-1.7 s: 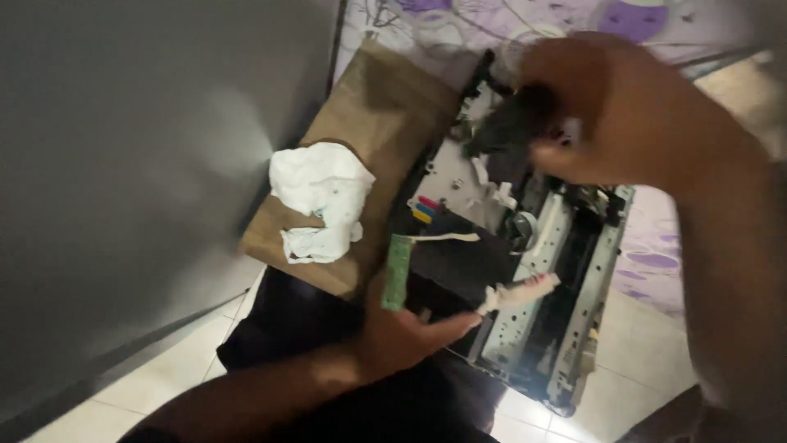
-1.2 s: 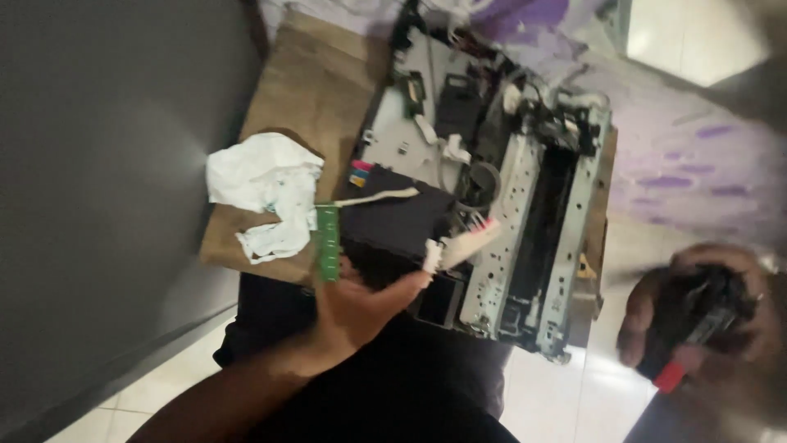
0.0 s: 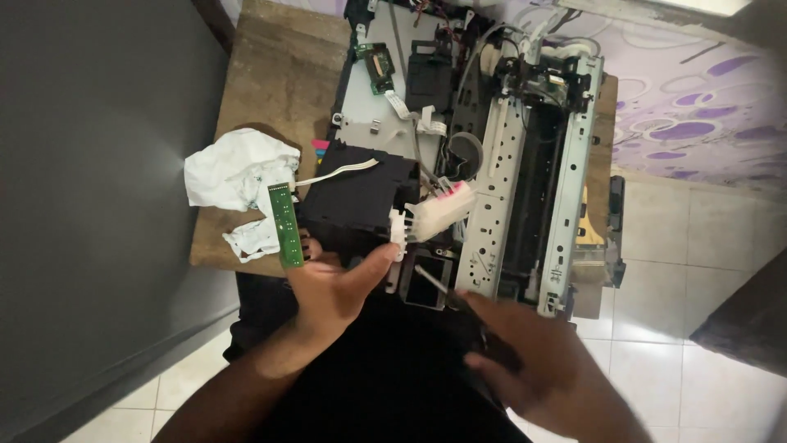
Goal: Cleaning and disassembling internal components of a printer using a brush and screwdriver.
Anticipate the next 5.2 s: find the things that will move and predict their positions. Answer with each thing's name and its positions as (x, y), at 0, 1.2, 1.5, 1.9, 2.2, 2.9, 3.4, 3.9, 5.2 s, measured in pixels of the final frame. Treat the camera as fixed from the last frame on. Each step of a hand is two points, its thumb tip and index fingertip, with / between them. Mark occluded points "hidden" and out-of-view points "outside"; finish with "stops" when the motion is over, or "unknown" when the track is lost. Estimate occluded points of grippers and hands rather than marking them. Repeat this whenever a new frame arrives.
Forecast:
black and red screwdriver: (484, 330) (492, 316) (505, 297) (511, 299) (519, 292) (525, 296) (523, 293) (520, 289) (514, 288)
left hand: (393, 253)/(342, 205) (400, 258)/(332, 199) (409, 261)/(345, 209) (406, 259)/(335, 229) (407, 256)/(351, 227) (406, 258)/(337, 218) (399, 257)/(371, 230) (397, 255)/(346, 203) (395, 254)/(332, 200)
right hand: (466, 361)/(460, 292) (482, 335)/(468, 274) (520, 333)/(498, 256) (512, 331)/(499, 283) (518, 333)/(528, 267) (528, 335)/(543, 293) (522, 339)/(535, 288) (519, 333)/(535, 286) (526, 304)/(518, 280)

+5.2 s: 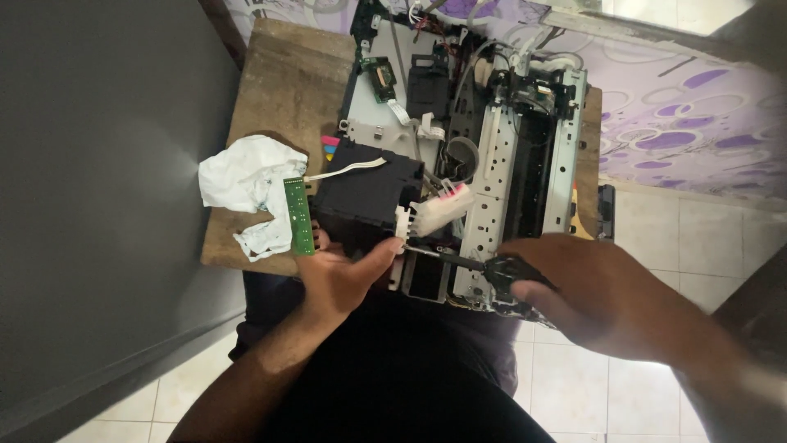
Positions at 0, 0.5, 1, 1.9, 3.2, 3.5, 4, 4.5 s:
black and red screwdriver: (507, 272) (507, 275) (505, 275) (508, 284) (496, 284) (493, 293) (499, 292) (494, 321)
left hand: (397, 244)/(339, 194) (396, 244)/(344, 195) (396, 252)/(345, 208) (397, 247)/(352, 204) (397, 255)/(365, 214) (398, 258)/(365, 205) (394, 257)/(376, 237) (398, 262)/(360, 214)
right hand: (517, 284)/(510, 266) (514, 297)/(509, 263) (510, 299)/(506, 265) (505, 324)/(509, 276) (504, 316)/(482, 273) (502, 299)/(478, 281) (501, 324)/(489, 271) (494, 372)/(501, 302)

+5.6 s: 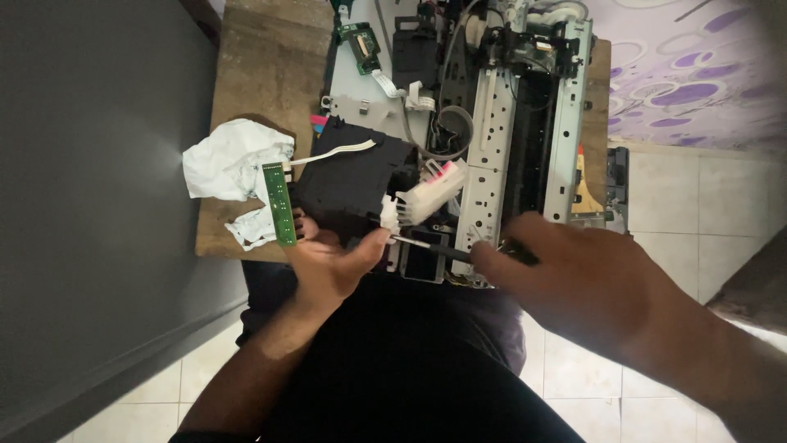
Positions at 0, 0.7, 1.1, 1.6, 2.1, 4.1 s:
black and red screwdriver: (504, 256) (500, 245) (502, 248) (584, 266) (610, 197) hidden
black ink tank assembly with green circuit board and white dampers: (352, 180) (355, 183) (359, 183) (342, 194) (326, 191) (355, 244)
left hand: (387, 238)/(363, 217) (392, 239)/(366, 209) (391, 239)/(374, 221) (350, 247)/(332, 224) (361, 244)/(327, 260) (364, 298)/(363, 306)
right hand: (528, 294)/(488, 246) (511, 277)/(476, 232) (504, 286)/(476, 237) (582, 280)/(560, 246) (585, 212)/(613, 183) (521, 184)/(527, 180)

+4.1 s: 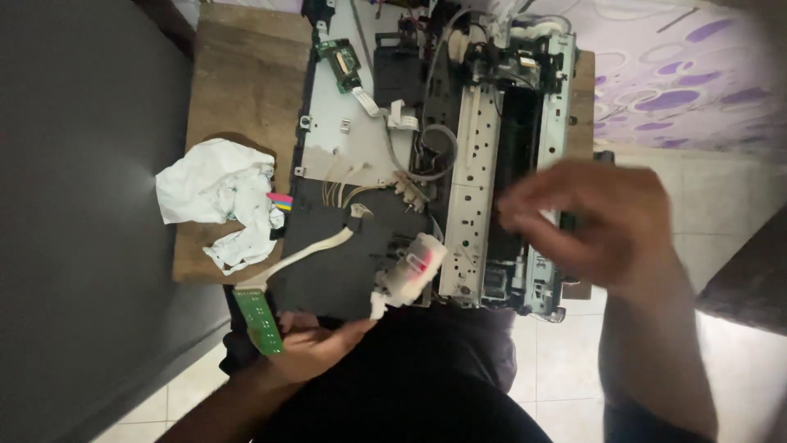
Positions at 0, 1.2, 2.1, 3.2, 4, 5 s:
black ink tank assembly with green circuit board and white dampers: (338, 265) (337, 245) (339, 248) (340, 249) (348, 246) (344, 242)
left hand: (348, 320)/(347, 330) (377, 289)/(340, 262) (380, 295)/(348, 267) (386, 300)/(369, 282) (393, 297)/(382, 286) (389, 298)/(357, 273)
right hand: (501, 215)/(506, 212) (397, 303)/(407, 303) (380, 297)/(384, 293) (375, 294)/(388, 289) (388, 296)/(396, 285) (386, 290)/(389, 283)

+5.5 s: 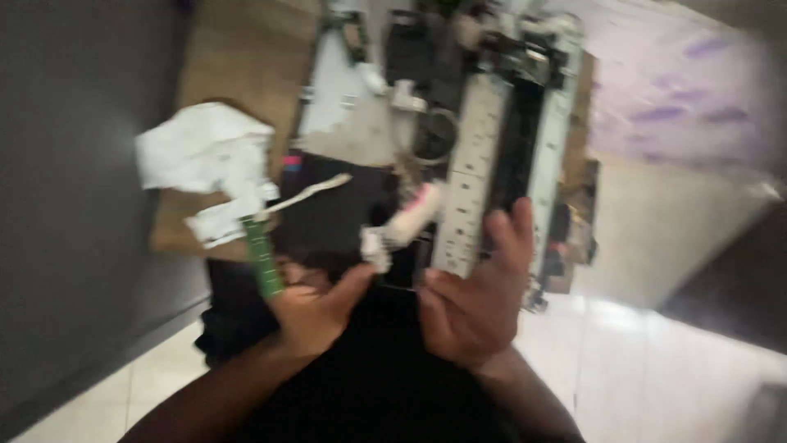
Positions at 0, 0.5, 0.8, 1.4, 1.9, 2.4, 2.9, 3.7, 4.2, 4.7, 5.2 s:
black and red screwdriver: (559, 228) (585, 214) (579, 210) (642, 264) (487, 305) (469, 291) stops
black ink tank assembly with green circuit board and white dampers: (330, 214) (313, 209) (307, 206) (318, 210) (324, 211) stops
left hand: (371, 268)/(326, 259) (348, 259)/(281, 231) (346, 262)/(316, 298) (351, 260)/(304, 252) (366, 258)/(316, 219) (366, 260)/(314, 221) (366, 257)/(318, 213) (370, 261)/(306, 212) (368, 257)/(295, 206) (368, 258)/(294, 208) (368, 260)/(300, 215)
right hand: (450, 268)/(453, 257) (575, 213)/(580, 213) (560, 215)/(565, 199) (646, 274)/(652, 220) (486, 329)/(472, 278) (469, 318)/(453, 265) (467, 318)/(453, 265) (460, 310)/(443, 258) (460, 312)/(444, 261) (464, 315)/(447, 268) (467, 315)/(449, 269)

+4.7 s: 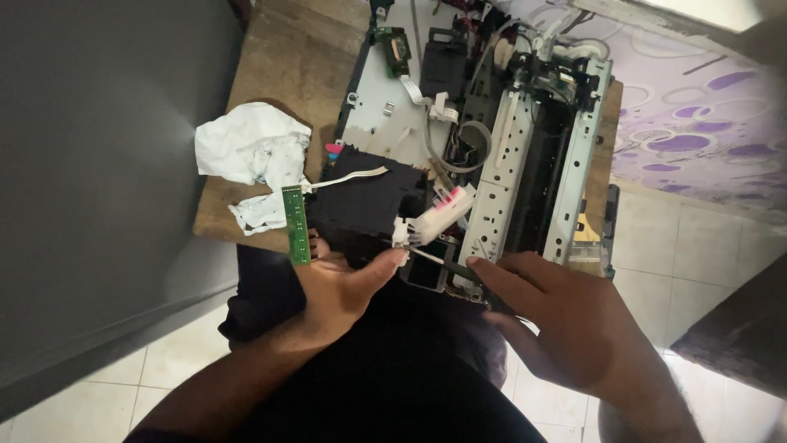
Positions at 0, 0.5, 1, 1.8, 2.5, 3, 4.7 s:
black and red screwdriver: (494, 294) (494, 293) (499, 291) (531, 285) (531, 300) (527, 305) (525, 298)
black ink tank assembly with green circuit board and white dampers: (366, 206) (367, 207) (368, 206) (383, 212) (384, 211) (386, 213) (387, 218)
left hand: (399, 255)/(336, 203) (399, 257)/(339, 210) (399, 260)/(334, 205) (354, 255)/(404, 253) (408, 270)/(412, 268) (394, 273)/(410, 262) (342, 251)/(415, 264)
right hand: (489, 313)/(475, 268) (493, 313)/(478, 268) (499, 314)/(483, 267) (552, 315)/(501, 274) (527, 333)/(527, 283) (525, 338)/(518, 295) (535, 317)/(519, 286)

